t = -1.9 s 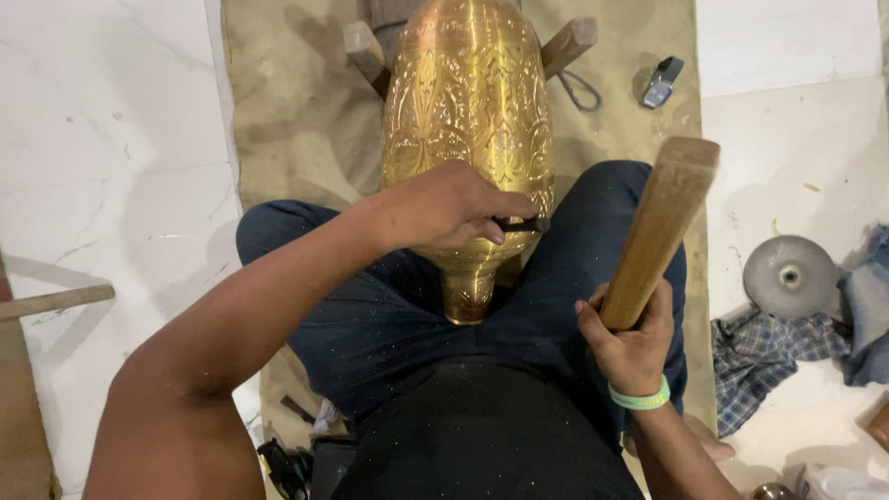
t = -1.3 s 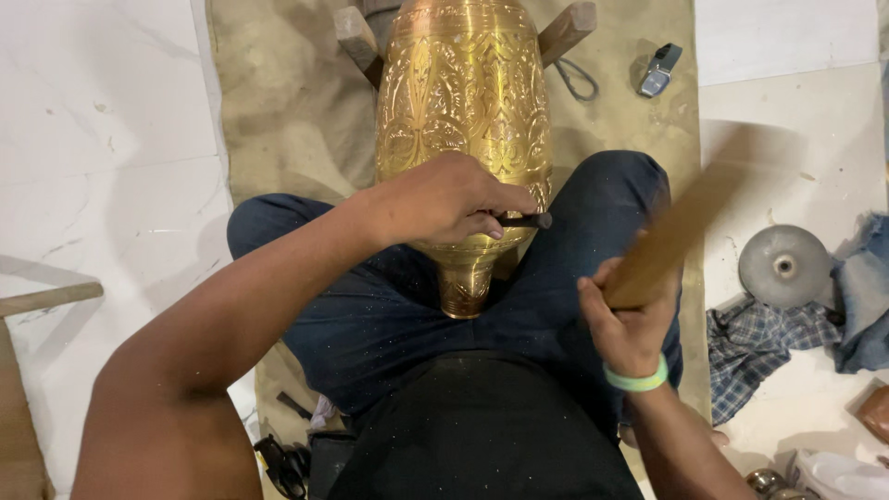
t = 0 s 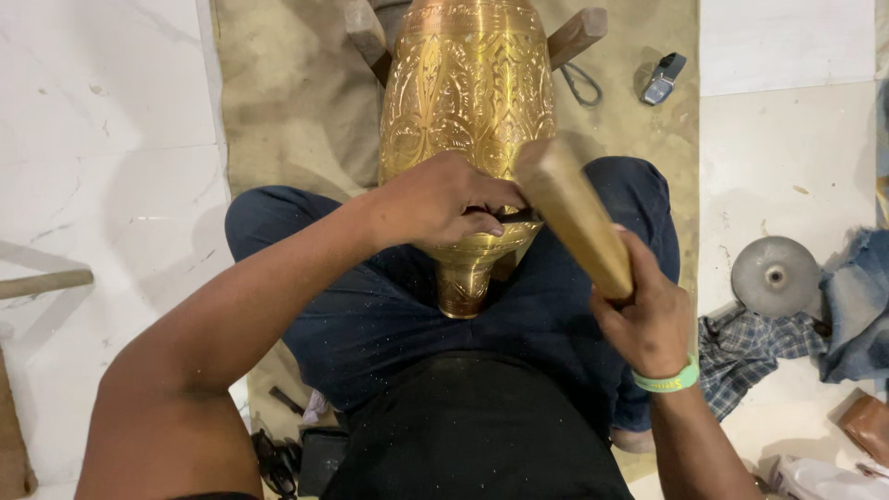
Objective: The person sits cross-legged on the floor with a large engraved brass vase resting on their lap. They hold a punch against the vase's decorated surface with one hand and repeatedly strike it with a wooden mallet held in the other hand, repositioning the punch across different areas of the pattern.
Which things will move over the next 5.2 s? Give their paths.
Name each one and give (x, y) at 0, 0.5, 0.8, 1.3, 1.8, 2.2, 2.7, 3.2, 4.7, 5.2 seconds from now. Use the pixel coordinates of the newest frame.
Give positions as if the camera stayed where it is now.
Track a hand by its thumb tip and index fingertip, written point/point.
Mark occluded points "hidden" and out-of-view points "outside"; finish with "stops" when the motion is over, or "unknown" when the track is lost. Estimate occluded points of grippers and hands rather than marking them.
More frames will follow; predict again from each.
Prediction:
wooden mallet stick: (583, 229) (683, 214) (589, 224) (682, 198) (591, 214) (604, 211) (645, 196) (602, 216) (646, 187) (679, 186)
dark metal punch: (514, 217) (519, 211) (515, 211) (517, 209) (514, 207) (517, 204) (523, 201) (508, 204) (501, 197) (473, 181)
left hand: (499, 231)/(526, 206) (503, 226)/(529, 194) (506, 228)/(526, 200) (504, 230)/(526, 193) (511, 226)/(521, 197) (510, 218)/(538, 184) (507, 218)/(529, 183) (509, 223)/(524, 186) (502, 220)/(512, 179) (490, 209)/(483, 166)
right hand: (594, 285)/(629, 242) (600, 278)/(633, 236) (601, 279)/(626, 239) (608, 271)/(637, 230) (619, 266)/(648, 219) (610, 272)/(635, 214) (612, 267)/(646, 215) (625, 267)/(647, 210) (623, 241)/(660, 182) (607, 259)/(645, 225)

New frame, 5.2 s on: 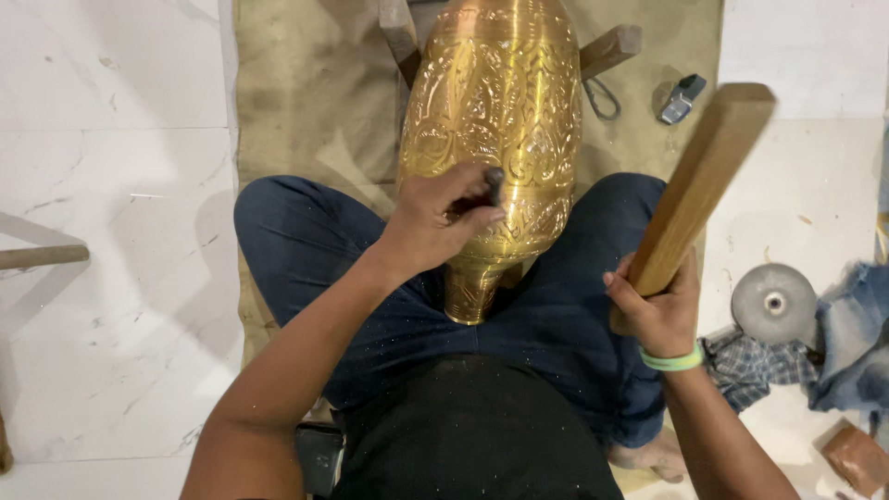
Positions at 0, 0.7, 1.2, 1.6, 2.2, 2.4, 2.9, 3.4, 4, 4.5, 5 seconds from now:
wooden mallet stick: (688, 208) (640, 168) (600, 199) (602, 189) (596, 192) (599, 189) (647, 137) (589, 186) (564, 191) (543, 178) (540, 181)
dark metal punch: (486, 187) (511, 202) (512, 203) (512, 199) (512, 202) (513, 200) (514, 194) (495, 200) (481, 204) (465, 207) (463, 206)
left hand: (501, 217)/(497, 174) (506, 226)/(516, 190) (515, 221)/(516, 195) (515, 224)/(514, 194) (521, 223)/(514, 196) (519, 219)/(521, 187) (512, 217)/(514, 184) (508, 216)/(503, 191) (499, 217)/(488, 199) (481, 216)/(469, 199) (479, 214)/(465, 205)
right hand: (610, 275)/(650, 244) (628, 243)/(650, 173) (643, 249)/(647, 172) (647, 251)/(659, 173) (651, 253)/(654, 169) (656, 241)/(660, 158) (647, 239)/(657, 154) (658, 240)/(644, 157) (643, 237)/(625, 160) (614, 233)/(591, 145) (621, 227)/(590, 153)

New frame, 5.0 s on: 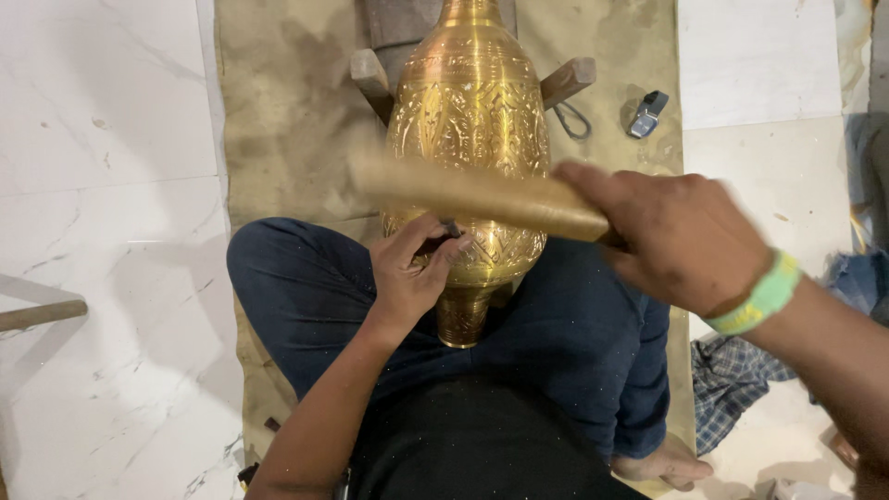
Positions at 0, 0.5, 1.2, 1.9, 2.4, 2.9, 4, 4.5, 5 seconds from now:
wooden mallet stick: (521, 201) (526, 199) (516, 186) (520, 206) (526, 209) (533, 153) (555, 201) (504, 202) (485, 198)
dark metal punch: (449, 231) (449, 230) (449, 228) (449, 240) (446, 244) (429, 232) (447, 252) (451, 245) (452, 244)
right hand: (603, 239)/(565, 172) (601, 225)/(561, 154) (614, 231)/(573, 163) (600, 228)/(551, 158) (615, 224)/(565, 162) (609, 220)/(583, 135) (608, 193)/(565, 157) (573, 212)/(525, 145) (585, 209)/(531, 153)

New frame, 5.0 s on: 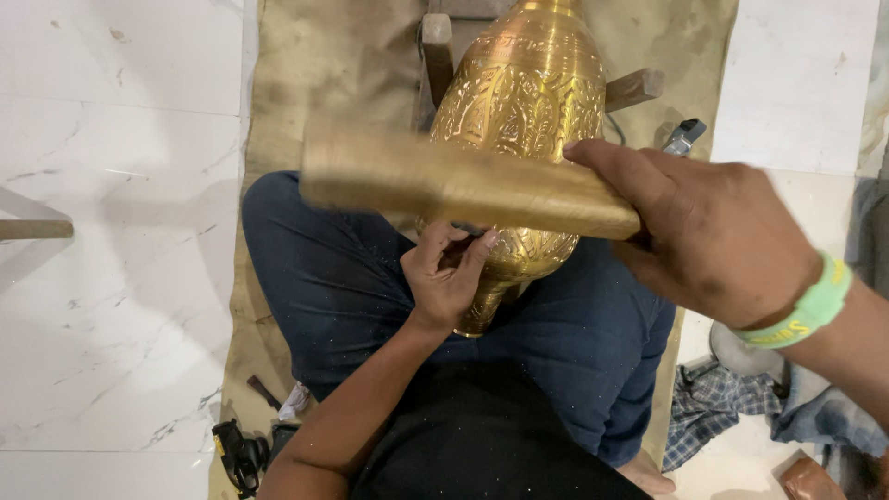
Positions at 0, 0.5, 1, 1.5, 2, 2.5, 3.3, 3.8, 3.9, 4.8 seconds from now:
wooden mallet stick: (521, 192) (537, 205) (577, 205) (517, 198) (565, 211) (505, 215) (551, 210) (518, 216) (559, 215) (667, 228)
dark metal punch: (469, 232) (463, 239) (468, 231) (463, 234) (458, 243) (453, 252) (452, 246) (447, 251) (449, 246) (475, 221)
left hand: (488, 236)/(467, 233) (490, 236)/(468, 233) (486, 239)/(471, 231) (483, 237)/(465, 231) (484, 236)/(464, 232) (482, 244)/(465, 229) (478, 239)/(464, 233) (475, 241)/(459, 232) (478, 236)/(458, 234) (493, 234)/(478, 207)
right hand: (619, 220)/(577, 155) (642, 224)/(601, 168) (635, 219)/(592, 163) (623, 218)/(580, 165) (617, 218)/(566, 166) (636, 228)/(572, 174) (605, 218)/(555, 157) (628, 231)/(561, 176) (615, 224)/(537, 167) (588, 276)/(632, 247)

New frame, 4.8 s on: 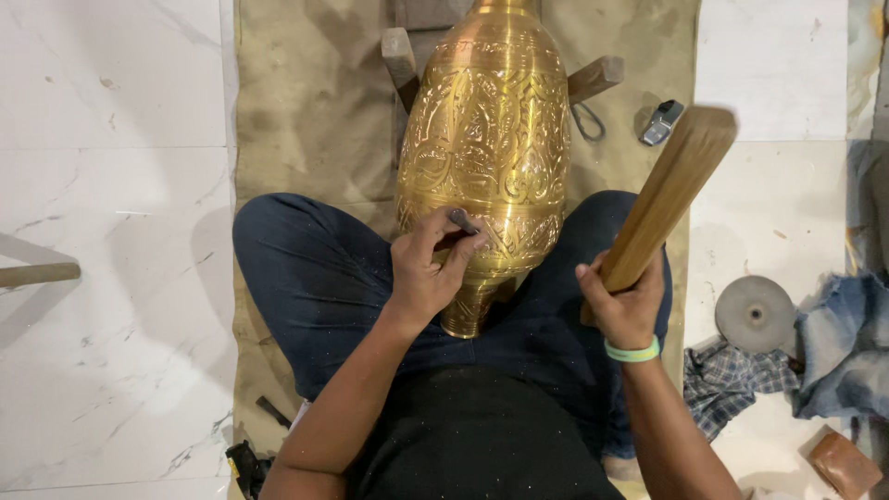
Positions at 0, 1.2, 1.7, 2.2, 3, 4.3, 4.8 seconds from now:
wooden mallet stick: (657, 211) (606, 222) (627, 233) (629, 224) (620, 214) (608, 258) (615, 261)
dark metal punch: (463, 224) (473, 226) (471, 228) (480, 219) (478, 219) (497, 224) (499, 226)
left hand: (481, 234)/(463, 210) (488, 234)/(478, 212) (487, 233)/(476, 200) (492, 232)/(482, 208) (492, 236)/(480, 210) (500, 242)/(497, 216) (500, 243)/(497, 217)
right hand: (583, 267)/(624, 233) (667, 254)/(647, 187) (684, 266)/(654, 202) (656, 276)/(650, 181) (667, 258)/(659, 190) (626, 322)/(649, 243) (625, 329)/(663, 246)

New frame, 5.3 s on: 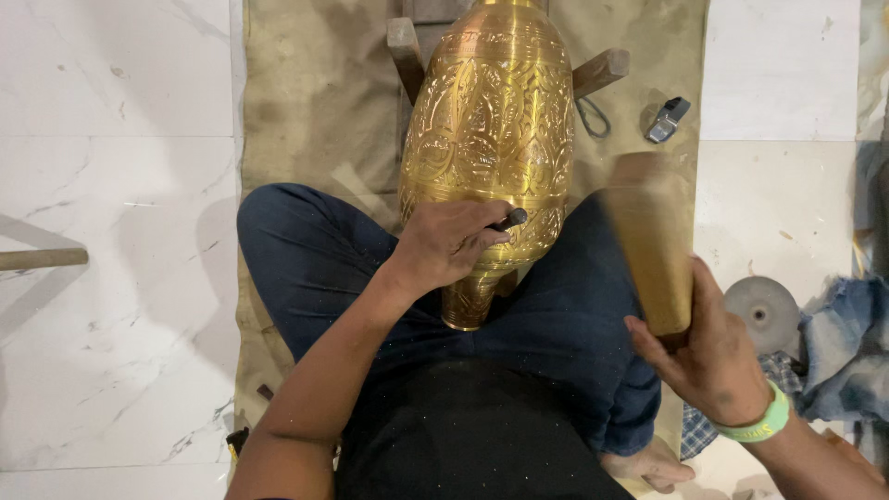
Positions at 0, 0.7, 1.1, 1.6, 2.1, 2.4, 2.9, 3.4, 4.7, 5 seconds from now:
wooden mallet stick: (657, 257) (719, 230) (632, 247) (601, 212) (573, 211) (607, 226) (569, 216) (600, 216) (675, 220) (681, 239)
dark metal punch: (507, 221) (505, 220) (489, 216) (453, 227) (455, 237) (449, 251) (452, 250) (458, 245) (398, 185) (480, 181)
left hand: (503, 237)/(509, 209) (507, 239)/(505, 213) (496, 238)/(491, 210) (475, 235)/(449, 215) (474, 242)/(455, 221) (477, 240)/(463, 228) (477, 238)/(468, 232) (488, 234)/(476, 219) (423, 204)/(403, 178) (486, 211)/(480, 171)
right hand: (629, 331)/(665, 251) (644, 308)/(677, 236) (661, 327)/(679, 251) (605, 256)/(630, 191) (637, 227)/(594, 165) (637, 242)/(595, 180) (623, 250)/(589, 163) (658, 236)/(625, 171) (619, 269)/(652, 215) (611, 284)/(651, 262)

